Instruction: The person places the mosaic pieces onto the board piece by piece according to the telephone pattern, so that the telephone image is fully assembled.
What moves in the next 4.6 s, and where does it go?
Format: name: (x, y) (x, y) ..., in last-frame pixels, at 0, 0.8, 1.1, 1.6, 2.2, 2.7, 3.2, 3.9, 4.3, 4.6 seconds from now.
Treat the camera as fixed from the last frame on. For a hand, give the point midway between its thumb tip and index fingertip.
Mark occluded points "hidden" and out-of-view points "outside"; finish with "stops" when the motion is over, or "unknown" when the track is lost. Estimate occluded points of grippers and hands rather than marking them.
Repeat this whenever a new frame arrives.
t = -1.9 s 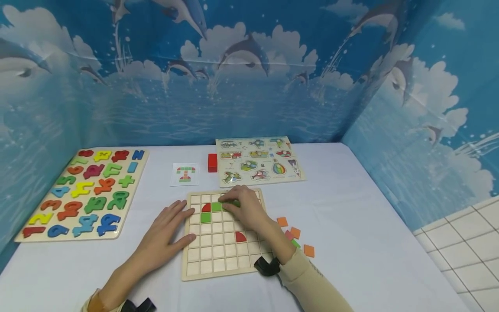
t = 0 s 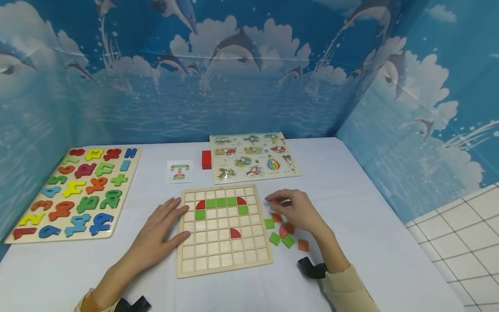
orange square tile: (277, 218) (278, 214) (278, 216) (276, 219) (228, 227) (224, 234) stops
right hand: (275, 205) (281, 216) (282, 214) (280, 213) (234, 223) (228, 228) (239, 218) (288, 213) (292, 222) (292, 224)

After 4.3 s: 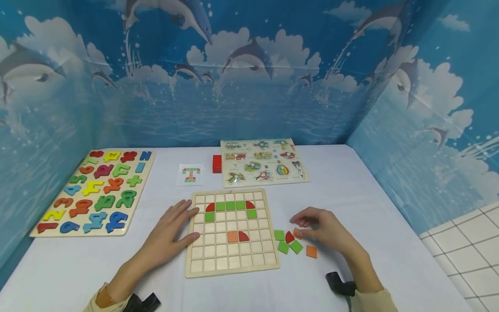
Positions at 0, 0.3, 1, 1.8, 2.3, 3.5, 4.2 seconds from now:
orange square tile: (298, 233) (297, 232) (296, 228) (240, 217) (231, 226) stops
right hand: (300, 228) (301, 230) (303, 229) (248, 216) (237, 224) (285, 226) (315, 239)

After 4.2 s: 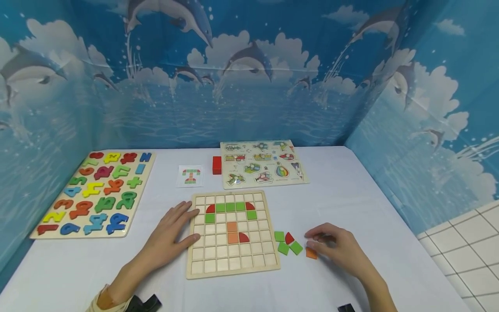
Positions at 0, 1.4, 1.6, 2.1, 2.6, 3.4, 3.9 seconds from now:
orange square tile: (311, 252) (300, 236) (287, 225) (252, 210) (236, 216) (230, 218) (230, 216)
right hand: (314, 240) (305, 234) (293, 223) (259, 209) (244, 213) (236, 218) (238, 213)

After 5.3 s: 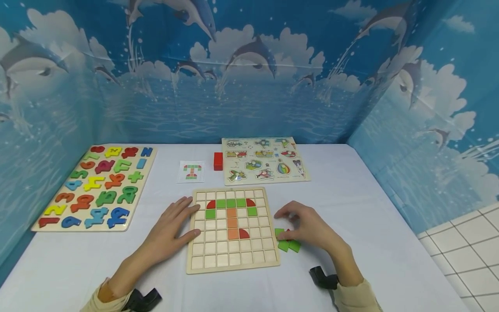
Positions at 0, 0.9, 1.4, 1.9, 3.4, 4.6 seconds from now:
green square tile: (279, 232) (277, 235) (249, 243) stops
right hand: (283, 228) (280, 236) (257, 241) (255, 242) (289, 235) (285, 240)

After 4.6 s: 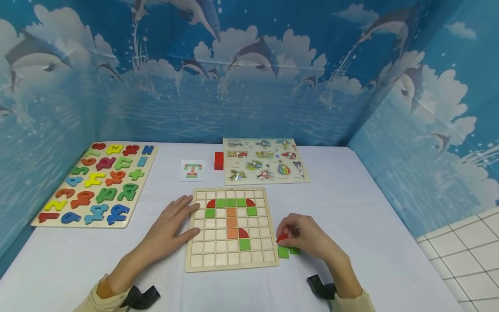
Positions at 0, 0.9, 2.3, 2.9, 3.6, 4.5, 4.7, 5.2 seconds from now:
red quarter-circle tile: (281, 238) (241, 223) (222, 232) stops
right hand: (285, 241) (248, 223) (239, 228) (252, 229) (252, 227) (289, 251) stops

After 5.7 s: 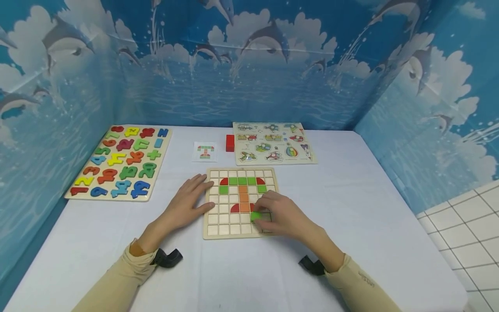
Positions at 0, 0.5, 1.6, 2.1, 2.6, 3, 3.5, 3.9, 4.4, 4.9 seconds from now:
green square tile: (256, 216) (248, 217) stops
green square tile: (302, 223) (302, 223) (302, 223) (302, 223) (302, 223) (298, 221) (273, 213) (243, 215) (235, 218) (235, 217)
right hand: (263, 218) (255, 218) (275, 215) (304, 216) (310, 223) (308, 222) (282, 216) (252, 218) (243, 218) (244, 219)

